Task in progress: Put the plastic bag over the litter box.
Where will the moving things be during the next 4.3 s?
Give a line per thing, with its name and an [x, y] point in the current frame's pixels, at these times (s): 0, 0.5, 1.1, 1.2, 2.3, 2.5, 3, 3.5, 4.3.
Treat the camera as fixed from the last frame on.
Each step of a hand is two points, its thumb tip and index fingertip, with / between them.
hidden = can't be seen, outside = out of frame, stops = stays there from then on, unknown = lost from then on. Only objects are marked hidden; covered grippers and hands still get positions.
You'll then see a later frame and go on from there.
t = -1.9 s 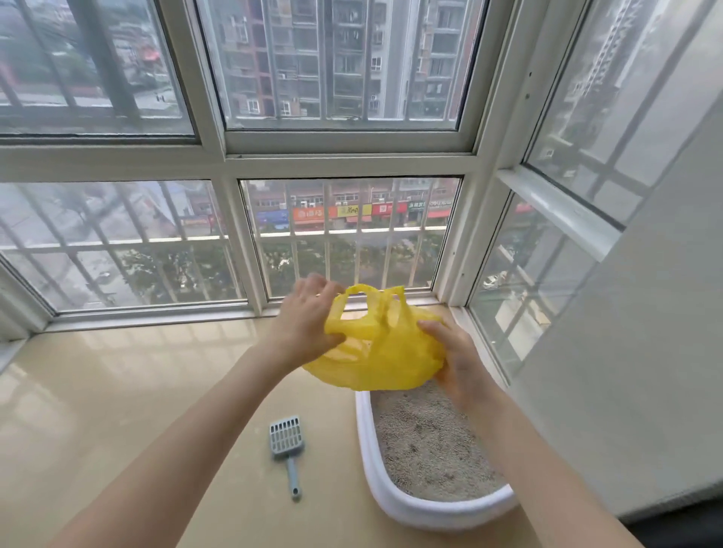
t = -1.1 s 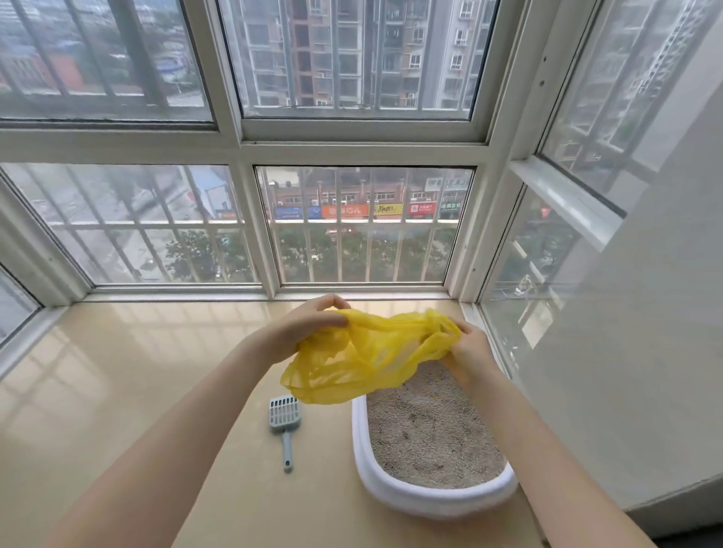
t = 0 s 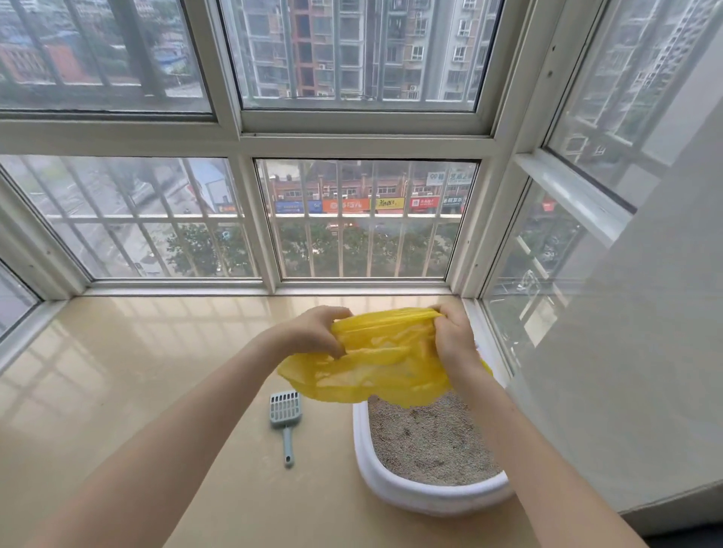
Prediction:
yellow plastic bag: [378, 357] [386, 360] [385, 385] [390, 387] [406, 382] [389, 392] [306, 392] [282, 400] [226, 442]
left hand: [345, 358]/[353, 338] [341, 318]/[351, 311] [366, 305]/[357, 310] [374, 297]/[360, 305] [359, 366]/[360, 344] [346, 368]/[320, 353] [268, 379]/[272, 376] [232, 406]/[261, 380] [165, 446]/[194, 412]
right hand: [437, 321]/[419, 318] [420, 342]/[413, 351] [391, 355]/[391, 354] [400, 348]/[395, 357] [463, 359]/[463, 355] [451, 365]/[452, 360] [349, 387]/[332, 364] [314, 420]/[316, 383] [289, 432]/[288, 432]

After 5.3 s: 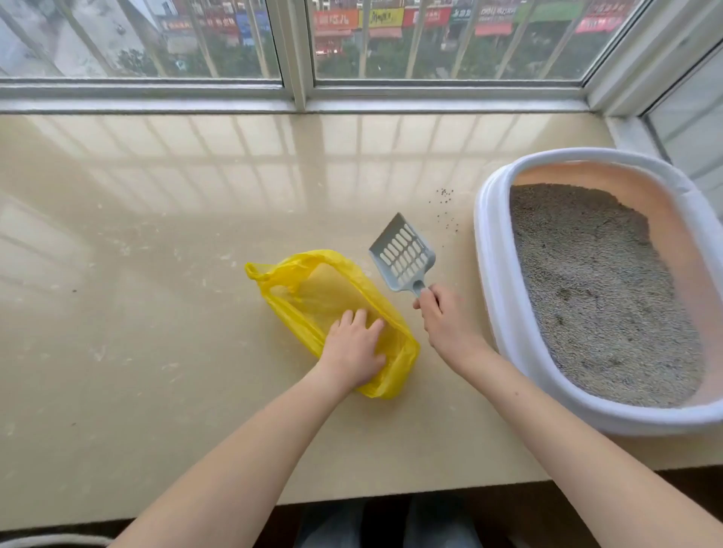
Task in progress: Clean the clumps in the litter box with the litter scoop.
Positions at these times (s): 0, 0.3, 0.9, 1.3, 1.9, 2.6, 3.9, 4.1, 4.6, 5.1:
yellow plastic bag: [331, 313] [406, 307] [409, 308] [445, 303] stops
gray-blue slotted litter scoop: [406, 259] [500, 243] [659, 265] [642, 283] [672, 330] [657, 329] [613, 280] [640, 280] [708, 315] [611, 278]
left hand: [384, 350]/[379, 324] [438, 362]/[444, 326] [450, 295]/[419, 286] [481, 283]/[470, 279] [523, 286]/[515, 243] [524, 274]/[500, 241] [525, 276]/[507, 248] [581, 316]/[565, 319] [569, 339]/[542, 355] [567, 334]/[542, 351]
right hand: [424, 291]/[416, 310] [500, 275]/[493, 294] [661, 287]/[640, 297] [650, 305]/[632, 317] [690, 329]/[702, 335] [688, 324]/[688, 342] [630, 308]/[613, 316] [646, 314]/[643, 328] outside [607, 283]/[594, 294]

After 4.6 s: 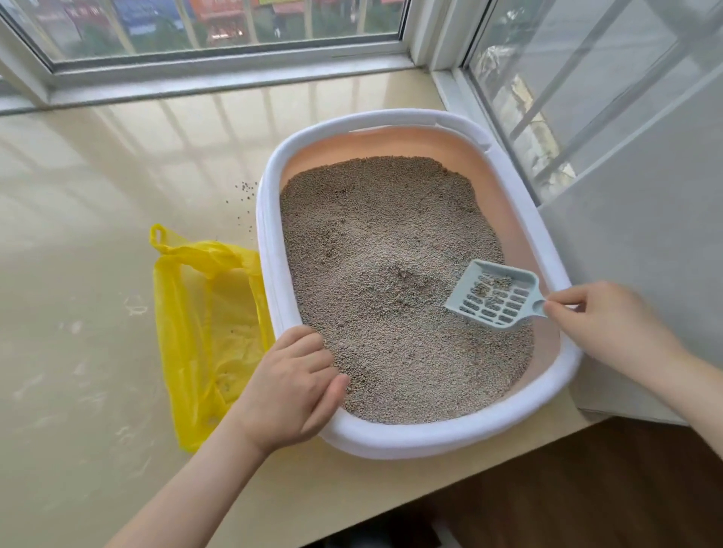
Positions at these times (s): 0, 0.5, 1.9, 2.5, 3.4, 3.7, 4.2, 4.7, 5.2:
gray-blue slotted litter scoop: [499, 296] [405, 270] [374, 285] [318, 272] [226, 321] [221, 309] [444, 271] [459, 312] [379, 351]
left hand: [344, 361]/[322, 385] [337, 358]/[323, 380] [334, 356]/[321, 380] [252, 328]/[258, 310] [184, 367]/[172, 341] [190, 354]/[150, 326] [307, 350]/[308, 333] [324, 366]/[327, 358] [323, 366]/[327, 352]
right hand: [542, 304]/[538, 318] [420, 268]/[408, 284] [415, 309]/[401, 308] [359, 305]/[356, 334] [272, 393]/[259, 355] [245, 348]/[238, 337] [480, 273]/[489, 288] [478, 295]/[518, 290] [376, 332]/[398, 338]

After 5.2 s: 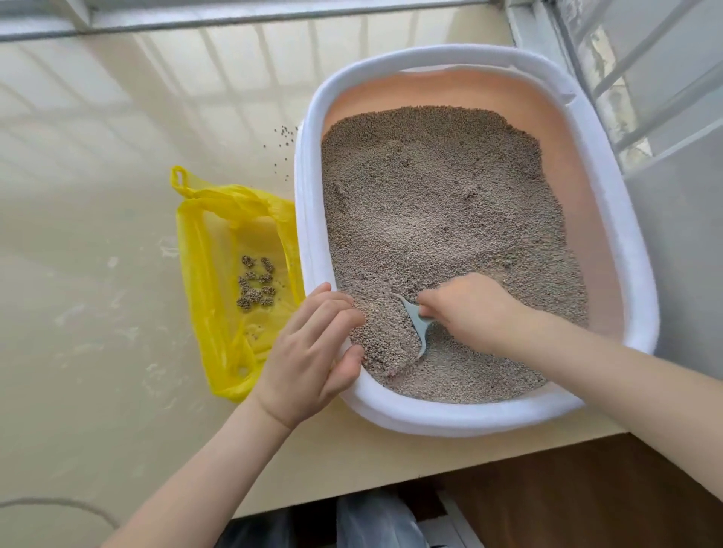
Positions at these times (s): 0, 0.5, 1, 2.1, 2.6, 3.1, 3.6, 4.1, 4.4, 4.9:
gray-blue slotted litter scoop: [413, 322] [410, 316] [416, 299] [410, 309] [431, 274] [421, 278] [414, 258] [294, 240] [266, 282] [256, 256]
left hand: [355, 330]/[360, 316] [353, 332]/[364, 315] [352, 333]/[363, 317] [356, 343]/[364, 329] [371, 396]/[359, 344] [372, 396]/[358, 344] [271, 278]/[260, 246] [213, 304]/[180, 261] [192, 306]/[179, 256] [183, 286]/[156, 241]
right hand: [412, 301]/[436, 310] [451, 300]/[462, 326] [465, 296]/[473, 328] [442, 298]/[448, 326] [480, 278]/[487, 311] [477, 284]/[484, 318] [461, 276]/[463, 310] [337, 297]/[355, 326] [290, 356]/[286, 353] [273, 312]/[272, 338]

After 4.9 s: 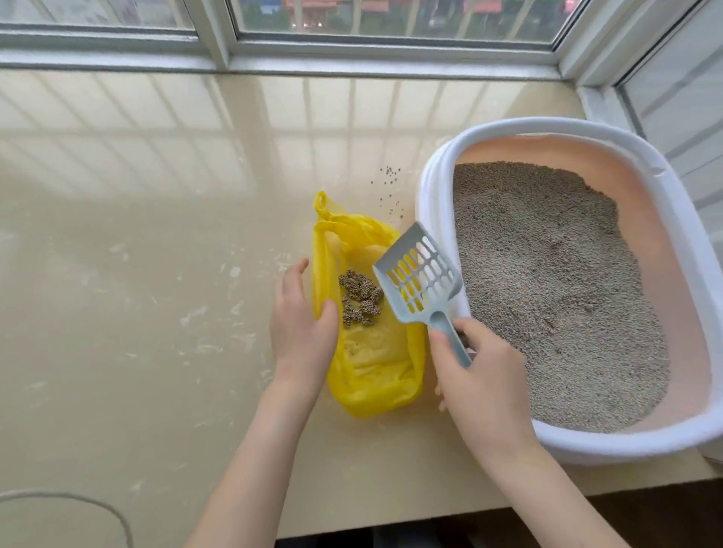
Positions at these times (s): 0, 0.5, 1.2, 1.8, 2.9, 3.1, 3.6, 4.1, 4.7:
gray-blue slotted litter scoop: [423, 280] [637, 301] [552, 232] [490, 211] [583, 290] [578, 297] [567, 301] [557, 301] [494, 273]
left hand: [325, 300]/[306, 259] [478, 262]/[470, 222] [462, 255]/[448, 208] [467, 263]/[454, 205] [505, 329]/[476, 349] [503, 327]/[474, 348] [502, 324]/[476, 346] [498, 344]/[481, 354] [397, 326]/[388, 291]
right hand: [433, 330]/[437, 353] [672, 326]/[675, 356] [569, 236]/[579, 258] [502, 216]/[501, 240] [622, 327]/[626, 368] [620, 336]/[621, 376] [610, 345]/[613, 384] [596, 345]/[603, 386] [537, 316]/[543, 357]

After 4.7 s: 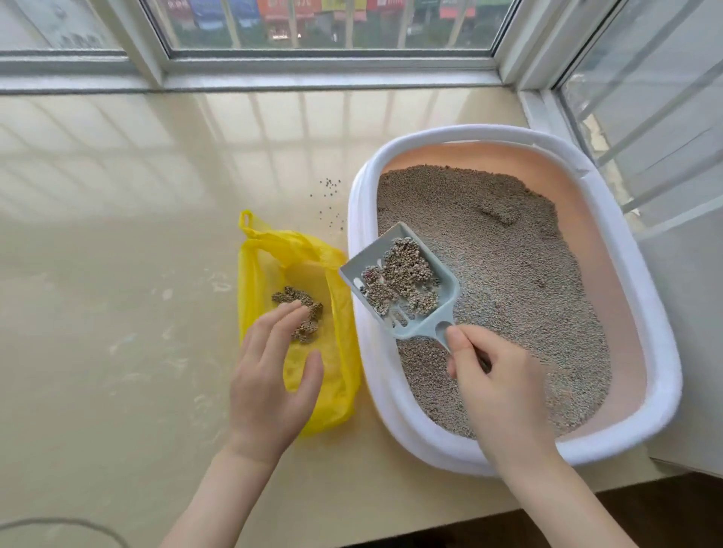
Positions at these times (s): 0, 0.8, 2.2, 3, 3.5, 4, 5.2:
gray-blue slotted litter scoop: [406, 287] [315, 320] [556, 274] [471, 208] [485, 249] [479, 280] [312, 328]
left hand: [312, 346]/[304, 309] [253, 347]/[239, 308] [444, 288]/[446, 264] [442, 289]/[440, 278] [438, 291]/[435, 287] [420, 365]/[416, 371] [259, 356]/[245, 321]
right hand: [448, 330]/[453, 372] [357, 411]/[341, 392] [589, 296]/[578, 311] [487, 229]/[475, 247] [502, 281]/[489, 301] [509, 310]/[495, 335] [335, 378]/[341, 398]

